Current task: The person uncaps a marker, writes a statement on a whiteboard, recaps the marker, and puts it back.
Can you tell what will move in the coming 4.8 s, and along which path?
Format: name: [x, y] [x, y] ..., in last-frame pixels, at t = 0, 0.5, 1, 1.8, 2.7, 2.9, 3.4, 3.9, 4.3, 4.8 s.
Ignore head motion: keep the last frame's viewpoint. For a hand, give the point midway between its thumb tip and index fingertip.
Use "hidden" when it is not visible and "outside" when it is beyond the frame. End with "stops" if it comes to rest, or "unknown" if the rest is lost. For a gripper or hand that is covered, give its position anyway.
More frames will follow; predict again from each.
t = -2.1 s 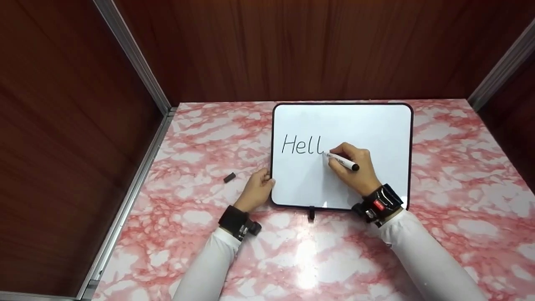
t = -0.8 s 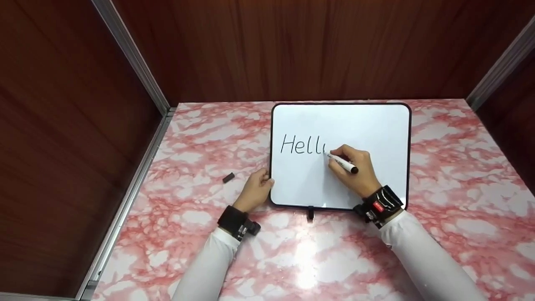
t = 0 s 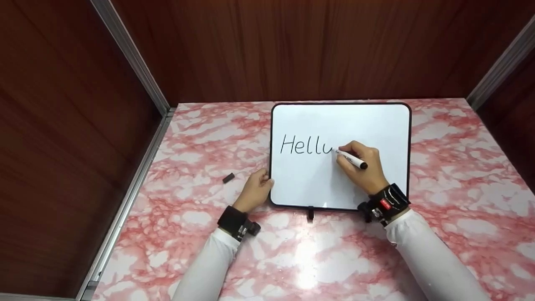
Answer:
white marker with black end: [351, 158] [349, 155] [346, 156] [353, 155] [362, 156] [362, 156] [361, 158] [362, 164] [364, 163] [368, 156]
right hand: [343, 150] [341, 146] [337, 147] [344, 145] [355, 146] [354, 146] [353, 148] [353, 155] [355, 152] [358, 146]

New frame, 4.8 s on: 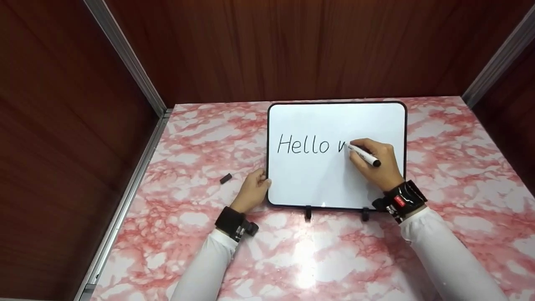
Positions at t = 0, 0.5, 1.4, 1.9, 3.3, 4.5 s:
white marker with black end: [364, 155] [364, 161] [368, 157] [369, 152] [376, 162] [376, 153]
right hand: [354, 145] [355, 151] [359, 148] [360, 143] [365, 153] [367, 144]

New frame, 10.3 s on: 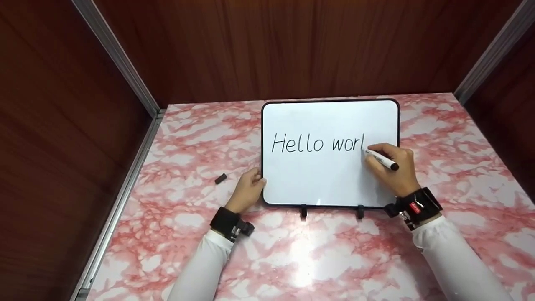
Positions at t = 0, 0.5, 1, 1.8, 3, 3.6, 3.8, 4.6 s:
white marker with black end: [381, 159] [384, 161] [386, 160] [395, 153] [389, 158] [393, 160] [396, 159] [396, 148]
right hand: [373, 149] [374, 152] [376, 152] [385, 143] [377, 149] [382, 151] [384, 150] [387, 138]

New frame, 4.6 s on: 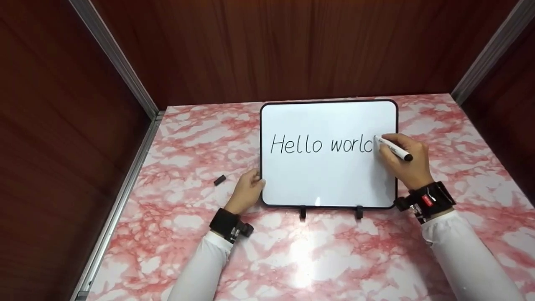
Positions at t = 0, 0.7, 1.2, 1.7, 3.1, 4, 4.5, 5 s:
white marker with black end: [395, 148] [393, 151] [392, 157] [391, 162] [402, 149] [400, 155] [399, 159] [400, 161]
right hand: [385, 138] [384, 141] [383, 147] [382, 153] [394, 139] [392, 145] [391, 149] [393, 151]

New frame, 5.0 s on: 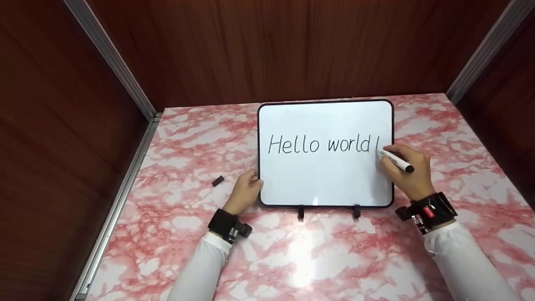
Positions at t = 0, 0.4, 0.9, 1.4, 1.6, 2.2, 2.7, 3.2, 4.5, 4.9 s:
white marker with black end: [396, 160] [395, 162] [395, 163] [395, 163] [395, 163] [394, 163] [395, 164] [394, 169] [374, 178] [369, 181]
left hand: [268, 175] [268, 175] [268, 176] [268, 175] [268, 175] [268, 176] [269, 176] [269, 176] [230, 160] [223, 177]
right hand: [389, 150] [388, 152] [386, 152] [386, 153] [386, 153] [386, 153] [386, 153] [383, 158] [367, 175] [365, 177]

